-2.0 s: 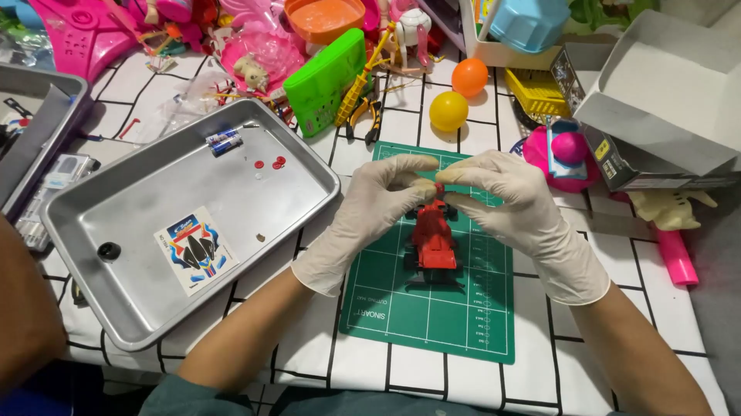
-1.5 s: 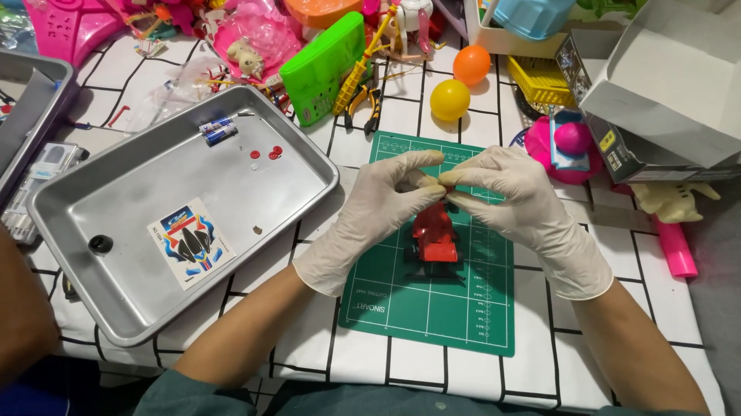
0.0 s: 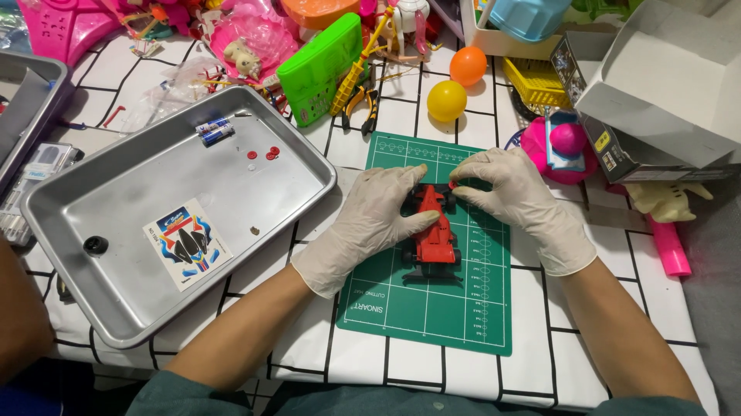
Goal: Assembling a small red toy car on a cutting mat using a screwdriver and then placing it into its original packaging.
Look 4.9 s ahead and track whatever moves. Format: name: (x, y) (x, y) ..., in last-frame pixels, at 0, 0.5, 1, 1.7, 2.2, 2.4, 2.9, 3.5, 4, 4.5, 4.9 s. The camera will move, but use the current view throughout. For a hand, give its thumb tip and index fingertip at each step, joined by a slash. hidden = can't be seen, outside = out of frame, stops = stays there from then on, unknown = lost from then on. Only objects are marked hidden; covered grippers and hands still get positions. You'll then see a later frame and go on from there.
small red roller: (251, 155) hidden hidden (393, 166) (400, 179) stops
left hand: (437, 215)/(424, 167) (245, 132)/(255, 137) (319, 145)/(323, 137) (391, 165)/(398, 148) (387, 171)/(394, 151) stops
right hand: (456, 188)/(454, 178) (489, 172)/(484, 151) (481, 176)/(475, 155) (401, 173)/(396, 159) (405, 182)/(398, 170) (404, 186)/(395, 174) (406, 187)/(394, 176) (408, 186)/(395, 176) (407, 176)/(395, 171) stops

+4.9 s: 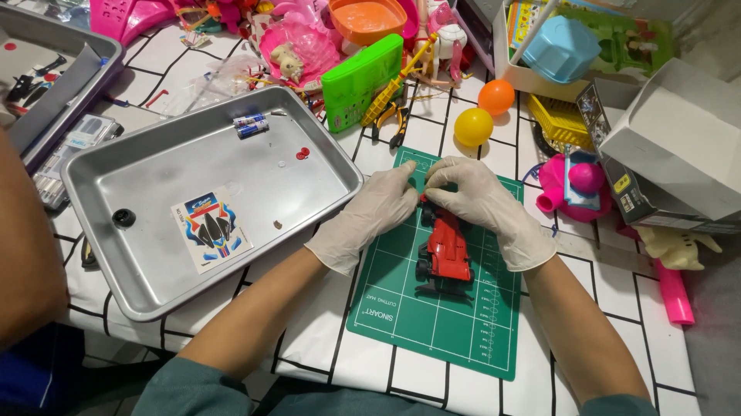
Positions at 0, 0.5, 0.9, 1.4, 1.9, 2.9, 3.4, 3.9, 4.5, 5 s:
small red roller: (304, 150) (304, 150) (304, 150) hidden hidden hidden (477, 240) (480, 299) stops
left hand: (411, 188)/(416, 165) (417, 192)/(421, 170) (417, 192)/(420, 168) (358, 139)/(367, 131) (297, 139)/(307, 143) (450, 215)/(458, 201) (473, 243)/(484, 222) (462, 241)/(472, 235) (458, 246)/(465, 240) (458, 247)/(466, 240)
right hand: (428, 194)/(420, 190) (427, 194)/(419, 189) (427, 197)/(417, 190) (450, 179)/(442, 170) (475, 165)/(467, 150) (468, 231)/(474, 207) (478, 245)/(481, 232) (480, 306)/(477, 293) stops

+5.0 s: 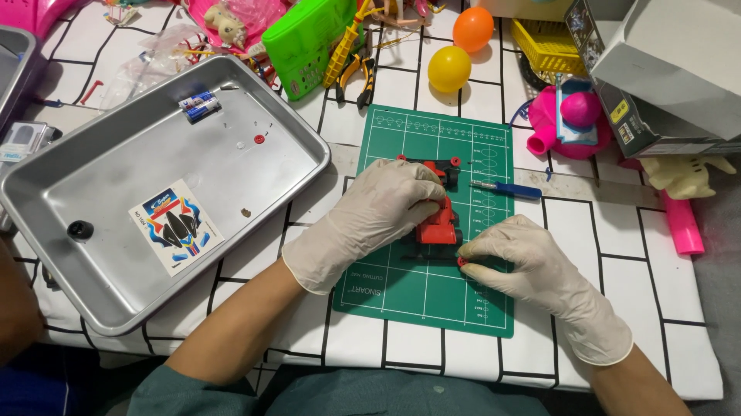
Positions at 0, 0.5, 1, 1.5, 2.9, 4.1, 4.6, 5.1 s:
blue-handled screwdriver: (509, 190) (509, 190) (509, 190) (509, 190) (509, 190) (509, 190) (508, 186) (515, 173)
small red roller: (258, 139) (258, 139) hidden hidden (403, 260) stops
left hand: (438, 208)/(447, 199) (406, 147)/(400, 167) (265, 146)/(265, 134) (392, 207)/(399, 191) (403, 227)/(408, 204) (268, 140)/(262, 129) (323, 115)/(324, 125) (441, 161)/(444, 163)
right hand: (463, 266)/(463, 256) (481, 267)/(483, 244) (497, 248)/(501, 232) (494, 241)/(501, 223) (402, 259)/(402, 254) (523, 171)/(528, 158) (500, 202)/(499, 168) (496, 173)/(488, 158)

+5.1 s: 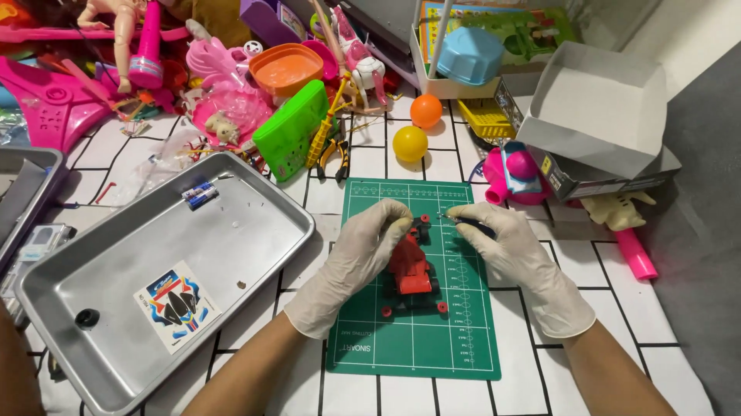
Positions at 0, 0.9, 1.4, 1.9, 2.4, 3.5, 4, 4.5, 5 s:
blue-handled screwdriver: (472, 224) (461, 243) (464, 246) (459, 249) (462, 250) (474, 229) (471, 201) (465, 183) (448, 193)
left hand: (407, 221)/(410, 222) (410, 238)/(424, 230) (412, 237)/(422, 233) (409, 245)/(415, 242) (408, 244)/(414, 241) (390, 224)/(394, 195) (408, 225)/(408, 199) (407, 233)/(408, 208) (408, 232)/(407, 209)
right hand: (457, 226)/(448, 214) (451, 244)/(436, 234) (450, 244)/(436, 235) (451, 247)/(434, 235) (450, 247)/(436, 237) (464, 230)/(450, 220) (461, 208)/(465, 179) (459, 187)/(472, 148) (445, 197)/(452, 154)

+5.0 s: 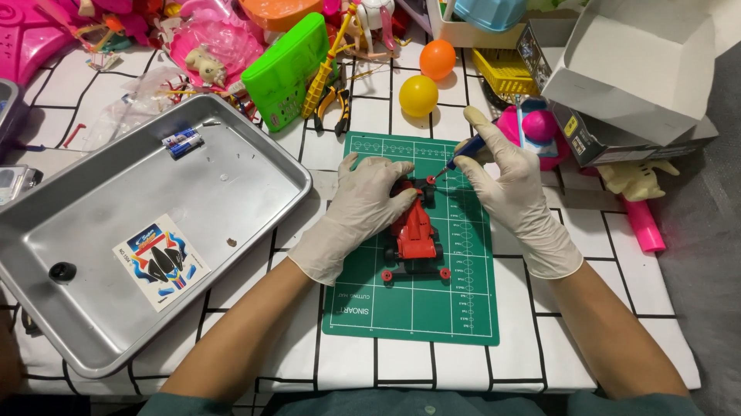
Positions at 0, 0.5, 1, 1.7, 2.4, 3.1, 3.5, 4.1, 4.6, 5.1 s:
blue-handled screwdriver: (463, 151) (455, 155) (447, 157) (442, 158) (442, 162) (444, 159) (469, 142) (506, 168) (489, 168) (491, 192)
left hand: (413, 193)/(412, 168) (413, 194)/(412, 170) (413, 195)/(411, 175) (412, 196)/(411, 176) (414, 196)/(411, 176) (415, 194)/(412, 175) (345, 130)/(346, 135) (248, 149)/(256, 149) (423, 203)/(423, 187) (422, 210)/(423, 190)
right hand: (457, 156)/(471, 107) (449, 162)/(456, 114) (449, 151)/(437, 121) (438, 151)/(435, 130) (438, 153)/(433, 132) (435, 167)/(424, 129) (461, 153)/(460, 104) (501, 180)/(509, 130) (494, 169)/(511, 125) (485, 200)/(518, 164)

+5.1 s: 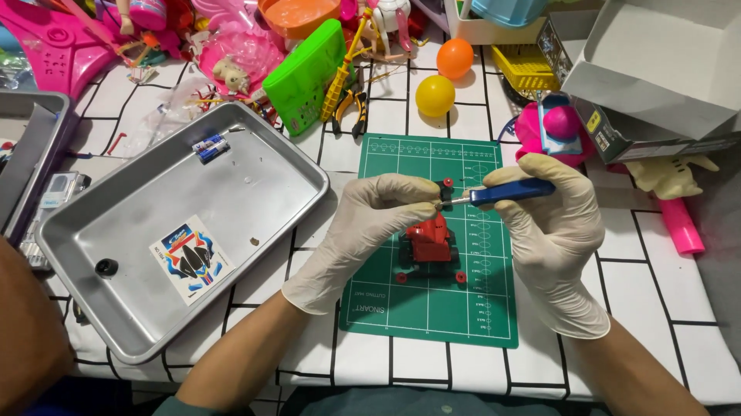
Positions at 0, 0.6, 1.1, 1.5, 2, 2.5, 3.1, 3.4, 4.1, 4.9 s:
blue-handled screwdriver: (502, 193) (493, 201) (497, 193) (525, 199) (497, 264) (487, 266) (482, 268) stops
left hand: (433, 212)/(435, 191) (430, 211)/(431, 192) (433, 213)/(436, 190) (428, 206)/(434, 187) (440, 244)/(450, 232) (441, 248)/(447, 235) stops
right hand: (497, 201)/(530, 164) (483, 210)/(517, 179) (488, 203)/(526, 161) (513, 206)/(559, 155) (493, 276)/(512, 246) (483, 276)/(492, 247) (487, 274)/(491, 247) (489, 270)/(494, 251) (485, 272)/(487, 255) (495, 273)/(493, 251)

